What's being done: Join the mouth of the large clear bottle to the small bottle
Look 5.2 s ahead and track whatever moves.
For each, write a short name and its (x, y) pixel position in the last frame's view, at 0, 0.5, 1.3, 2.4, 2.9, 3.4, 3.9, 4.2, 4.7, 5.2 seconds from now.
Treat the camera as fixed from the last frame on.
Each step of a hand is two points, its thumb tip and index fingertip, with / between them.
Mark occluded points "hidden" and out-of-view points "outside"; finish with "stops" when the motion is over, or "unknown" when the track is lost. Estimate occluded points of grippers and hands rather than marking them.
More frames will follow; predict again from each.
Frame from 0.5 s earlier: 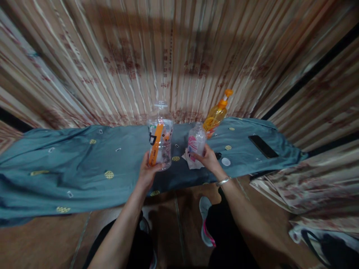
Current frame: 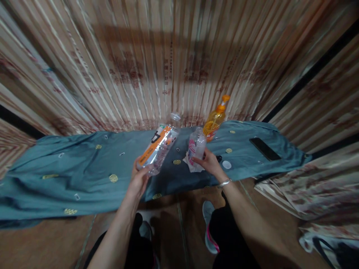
large clear bottle with orange label: (160, 146) (155, 147) (152, 147) (150, 150) (149, 151) stops
small clear bottle with pink label: (197, 146) (197, 144) (193, 144) (191, 145) stops
left hand: (154, 164)/(144, 156) (139, 161)/(141, 158) (128, 154)/(133, 152) (121, 152)/(123, 149) (121, 153)/(122, 148) (123, 152)/(120, 147) (124, 152)/(121, 147) (125, 154)/(120, 146) (126, 154)/(123, 145) (128, 157)/(121, 142)
right hand: (191, 158)/(196, 151) (191, 156)/(195, 149) (191, 157)/(194, 147) (192, 158)/(195, 144) stops

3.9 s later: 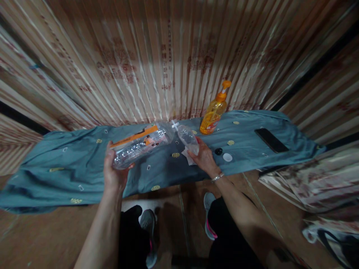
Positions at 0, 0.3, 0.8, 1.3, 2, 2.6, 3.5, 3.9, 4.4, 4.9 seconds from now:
large clear bottle with orange label: (142, 144) (142, 145) (142, 144) (140, 144) (140, 142) (142, 140) (146, 139) (149, 138) stops
small clear bottle with pink label: (187, 139) (188, 140) (189, 140) (188, 140) (189, 139) (190, 139) (193, 139) (194, 138) stops
left hand: (116, 148)/(113, 143) (117, 149)/(113, 141) (117, 150)/(115, 140) (119, 152)/(112, 137) (117, 147)/(113, 138) (118, 147)/(117, 144) (121, 144)/(120, 140) (130, 153)/(120, 140) (131, 151)/(123, 146) (132, 151)/(119, 137)

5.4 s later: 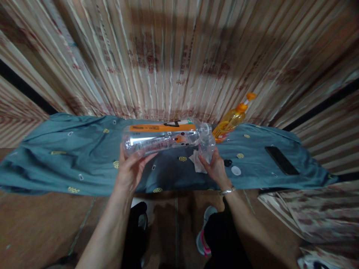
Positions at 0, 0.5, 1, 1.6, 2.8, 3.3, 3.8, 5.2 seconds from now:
left hand: (146, 150)/(134, 134) (145, 150)/(132, 136) (144, 150)/(130, 135) (143, 147)/(128, 130) stops

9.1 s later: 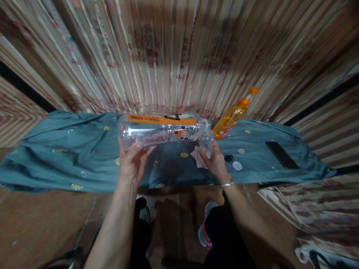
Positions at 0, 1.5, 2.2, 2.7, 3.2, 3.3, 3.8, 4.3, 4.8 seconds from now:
left hand: (146, 142)/(131, 129) (146, 141)/(130, 128) (146, 141)/(130, 126) (147, 141)/(136, 127) (147, 142)/(141, 139) (147, 142)/(140, 139) (146, 142)/(140, 139) (147, 142)/(140, 135) (146, 142)/(140, 134)

